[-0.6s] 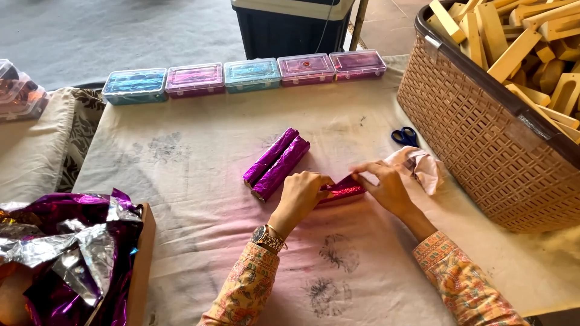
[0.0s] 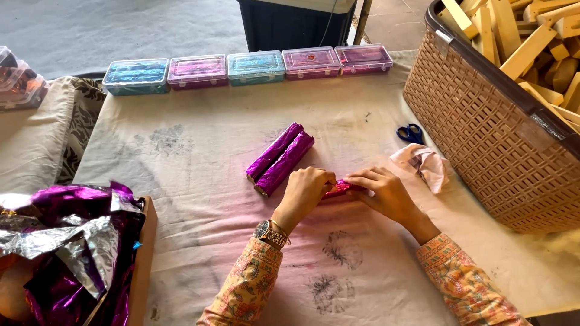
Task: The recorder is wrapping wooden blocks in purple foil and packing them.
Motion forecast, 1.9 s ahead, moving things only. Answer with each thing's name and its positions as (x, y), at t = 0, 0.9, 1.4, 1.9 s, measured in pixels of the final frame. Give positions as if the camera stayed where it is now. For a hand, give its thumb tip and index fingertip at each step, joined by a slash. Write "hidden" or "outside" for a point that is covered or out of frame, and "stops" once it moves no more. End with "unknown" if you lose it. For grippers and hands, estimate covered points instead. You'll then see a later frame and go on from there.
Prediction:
purple foil-wrapped block: (333, 189) (326, 188) (313, 181) (303, 172)
left hand: (333, 186)/(333, 183) (333, 195)/(324, 187) (312, 178)/(311, 179) (302, 168)/(303, 169)
right hand: (353, 194)/(346, 179) (353, 190)/(345, 175) (351, 183)/(349, 164) (352, 185)/(348, 169)

